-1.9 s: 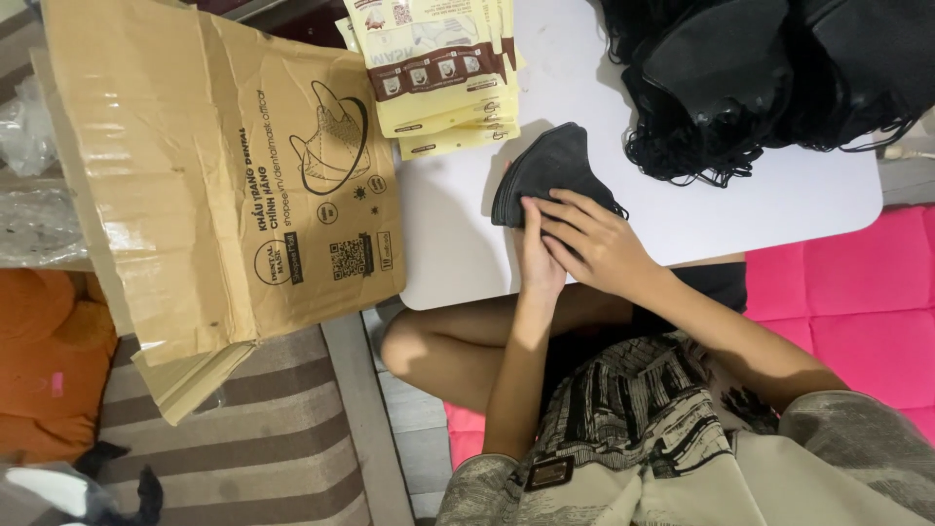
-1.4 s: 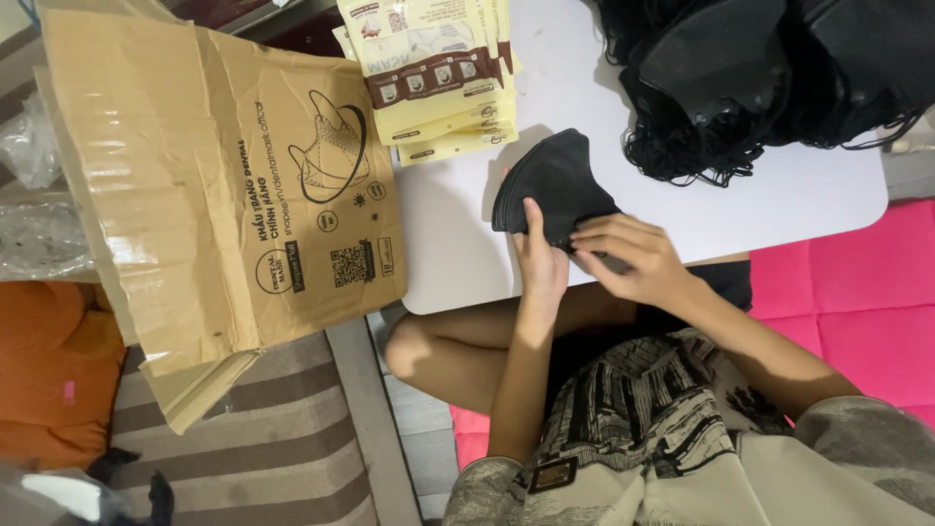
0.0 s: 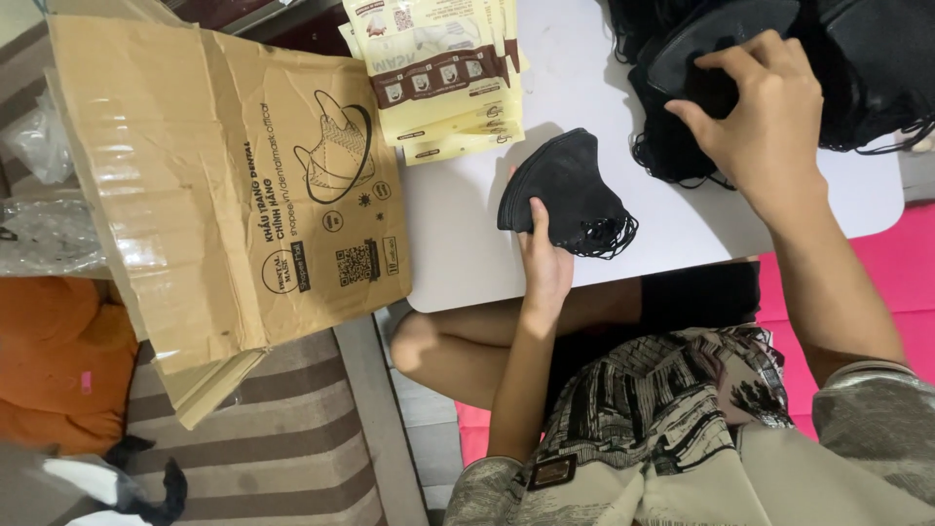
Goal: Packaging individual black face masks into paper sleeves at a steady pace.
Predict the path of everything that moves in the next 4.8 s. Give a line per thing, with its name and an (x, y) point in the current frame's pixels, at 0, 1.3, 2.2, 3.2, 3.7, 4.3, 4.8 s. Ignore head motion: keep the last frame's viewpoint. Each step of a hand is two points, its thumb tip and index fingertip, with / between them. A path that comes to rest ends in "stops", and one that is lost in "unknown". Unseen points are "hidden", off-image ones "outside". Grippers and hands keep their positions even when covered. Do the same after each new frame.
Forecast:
stack of black face masks: (562, 190) (547, 200) (557, 181) (557, 185) (559, 186) (558, 186) (544, 189)
black face mask: (713, 51) (579, 168) (562, 171) hidden hidden hidden hidden
black face mask: hidden (722, 63) (722, 63) (722, 63) (713, 65) (711, 64) (604, 147)
left hand: (536, 202)/(521, 167) (527, 183)/(531, 165) (512, 192)/(538, 166) (522, 183)/(523, 164) (533, 197)/(514, 164) stops
right hand: (680, 104)/(705, 62) (600, 186)/(595, 188) (562, 234)/(544, 208) (632, 222)/(626, 210) (692, 102)/(705, 76) (724, 96)/(715, 78) (601, 189)/(607, 184)

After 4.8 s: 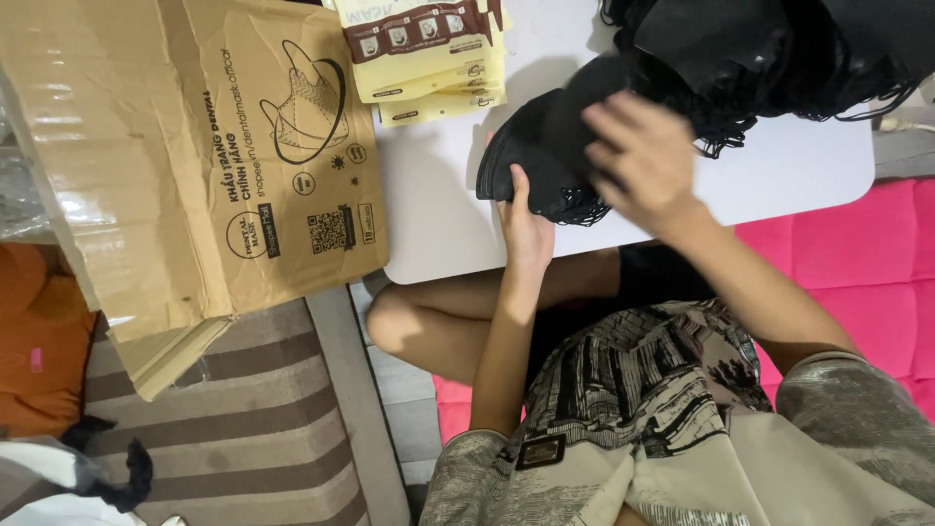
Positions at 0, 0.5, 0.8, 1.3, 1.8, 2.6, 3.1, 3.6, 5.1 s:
stack of black face masks: (529, 161) (533, 148) (533, 144) (533, 157) (540, 160) (539, 160) (532, 155) (527, 152) (546, 142)
black face mask: (592, 114) (541, 141) hidden hidden hidden hidden hidden hidden hidden
black face mask: (711, 37) (711, 37) (711, 37) (711, 37) (695, 26) (714, 16) (541, 148) hidden hidden
left hand: (516, 168)/(499, 133) (477, 166)/(506, 136) (497, 151)/(513, 126) (508, 158)/(506, 133) (521, 172)/(500, 138) (517, 171)/(498, 137) (501, 180)/(506, 160) (496, 153)/(508, 136) (542, 152)/(524, 126)
right hand: (588, 159)/(594, 154) (546, 187)/(550, 178) (542, 220)/(544, 175) (570, 207)/(560, 195) (663, 75)/(685, 16) (712, 63)/(722, 14) (545, 189)/(526, 175) (538, 213)/(520, 182) (560, 160)/(567, 137)

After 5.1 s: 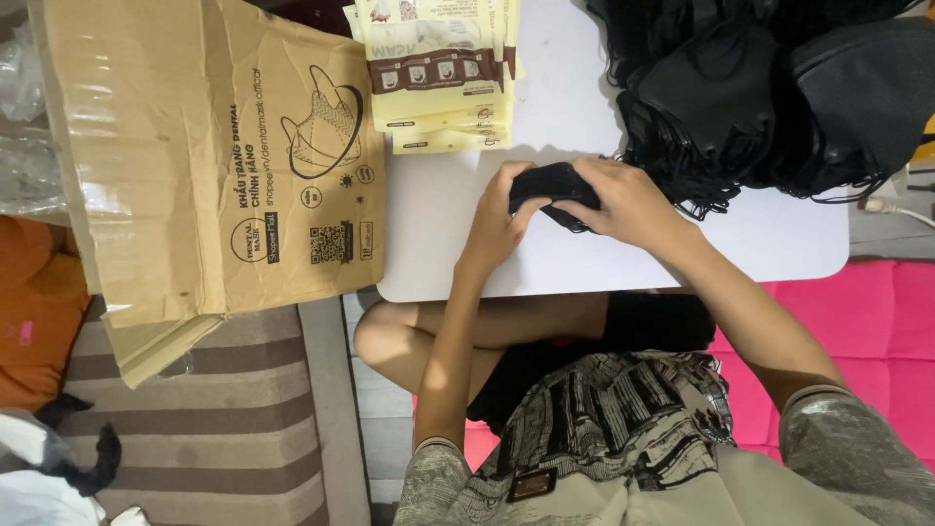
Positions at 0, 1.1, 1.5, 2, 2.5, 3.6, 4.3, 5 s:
stack of black face masks: (554, 188) (515, 183) (514, 179) (516, 179) (522, 177) (525, 172) (527, 188) (527, 184)
yellow mask sleeve with brown band: (432, 53) (432, 53) (432, 53) (432, 53) (432, 53) (438, 29) (431, 50) (481, 93)
left hand: (548, 197)/(535, 171) (501, 181)/(491, 162) (499, 178)/(493, 160) (504, 177)/(496, 160) (418, 123)/(421, 121) (426, 108)/(452, 83) (465, 110)/(480, 107) (501, 152)/(505, 139)
right hand: (565, 206)/(573, 186) (524, 210)/(513, 147) (523, 198)/(518, 173) (524, 198)/(519, 177) (529, 194)/(524, 174) (530, 190)/(523, 165) (529, 205)/(520, 180) (541, 196)/(529, 172)

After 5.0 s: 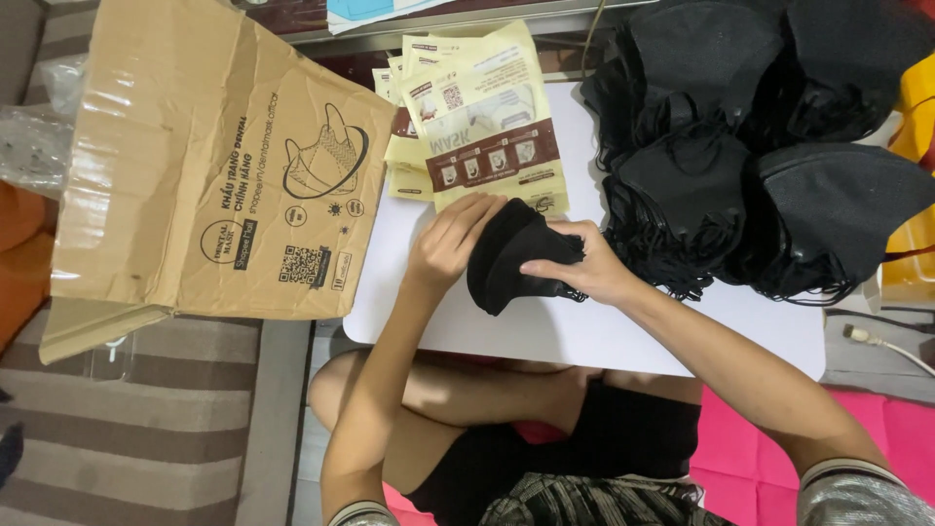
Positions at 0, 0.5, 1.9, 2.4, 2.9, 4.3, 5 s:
stack of black face masks: (519, 257) (521, 245) (518, 259) (517, 261) (519, 248) (533, 213) (527, 205)
yellow mask sleeve with brown band: (486, 129) (487, 141) (453, 188) (463, 190) (457, 188) (480, 173) (499, 170)
left hand: (498, 211)/(503, 200) (477, 201)/(491, 160) (465, 245)/(446, 216) (497, 247)/(471, 225) (498, 247)/(478, 238) (523, 256)/(511, 246) (508, 274)/(509, 304)
right hand: (530, 271)/(522, 246) (528, 262)/(524, 242) (515, 261)/(523, 250) (510, 270)/(518, 256) (508, 249)/(524, 239) (528, 233)/(528, 219) (526, 234)/(521, 233)

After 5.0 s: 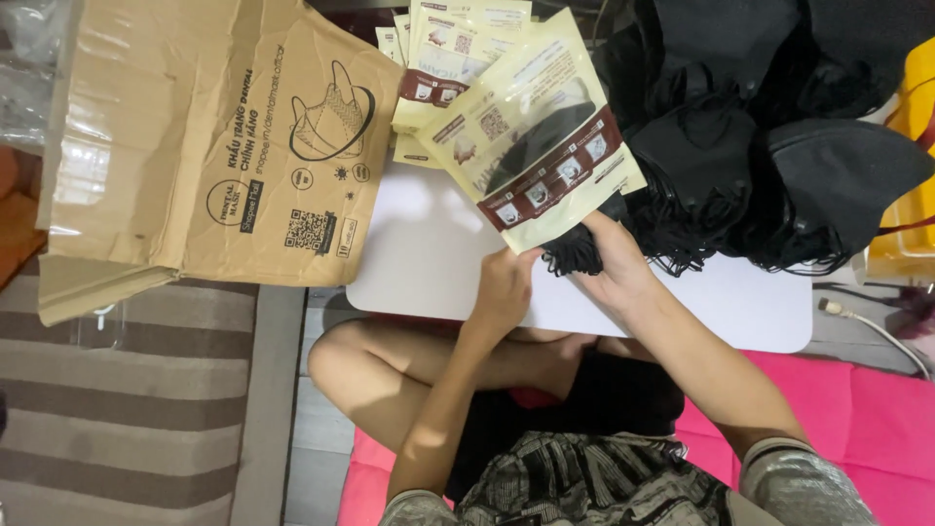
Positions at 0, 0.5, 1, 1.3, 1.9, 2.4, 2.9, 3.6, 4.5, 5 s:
stack of black face masks: (558, 172) (532, 183) (523, 196) (539, 206) (547, 248) (532, 259) (539, 259) (550, 259) hidden hidden
yellow mask sleeve with brown band: (530, 134) (516, 168) (532, 191) (551, 202) (567, 248) (552, 258) (567, 245) (551, 251) (546, 254) (531, 258)
left hand: (534, 242)/(532, 274) (519, 268)/(527, 276) (546, 280)/(549, 290) (524, 312)/(505, 310) (535, 272)/(516, 233) (537, 292)/(511, 230) (571, 297)/(562, 235) (524, 261)/(537, 233) (509, 251)/(538, 229) (503, 246)/(524, 220)
right hand: (556, 202)/(550, 201) (547, 218)/(527, 220) (509, 237)/(497, 241) (524, 248)/(514, 255) (550, 273)/(551, 277) (568, 274)/(579, 275) (562, 267)/(562, 264) (573, 306)/(570, 253) (570, 300)/(586, 274) (550, 290)/(551, 265)

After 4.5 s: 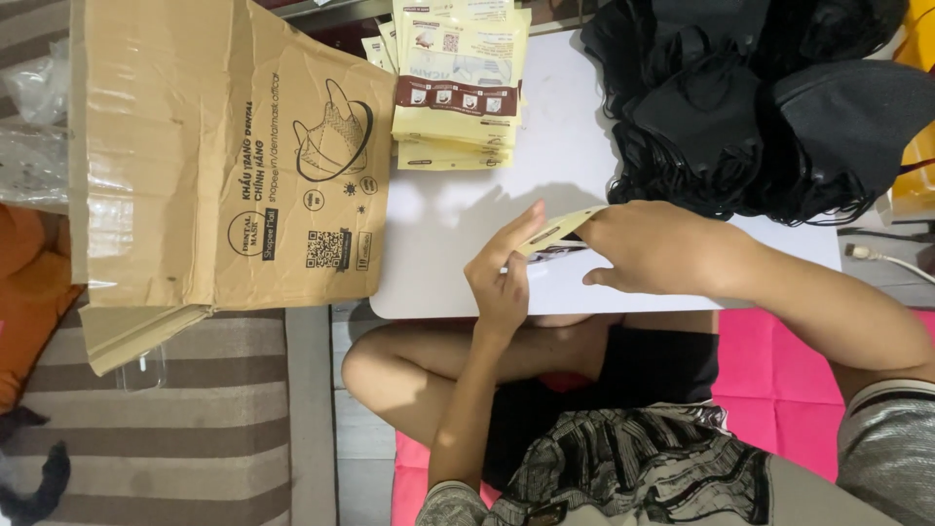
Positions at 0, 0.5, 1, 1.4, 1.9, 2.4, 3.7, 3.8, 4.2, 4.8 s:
stack of black face masks: hidden hidden hidden hidden hidden hidden (568, 236) (566, 240) (563, 244) (536, 259)
yellow mask sleeve with brown band: (555, 237) (541, 243) (542, 232) (537, 230) (544, 226) (535, 224) (568, 218) (566, 224) (561, 230) (537, 240)
left hand: (518, 239)/(543, 213) (510, 235)/(529, 205) (504, 233)/(525, 211) (533, 231)/(532, 215) (521, 226)/(527, 208) (512, 218)/(515, 210) (541, 184)/(535, 181) (552, 187)/(541, 188) (538, 200)/(528, 197) (531, 242)/(510, 232)
right hand: (586, 280)/(599, 251) (564, 272)/(561, 247) (570, 270)/(573, 236) (578, 256)/(572, 226) (564, 264)/(562, 233) (581, 266)/(564, 222) (575, 181)/(578, 189) (569, 183)/(573, 188) (582, 188)/(589, 203) (568, 207)/(579, 214)

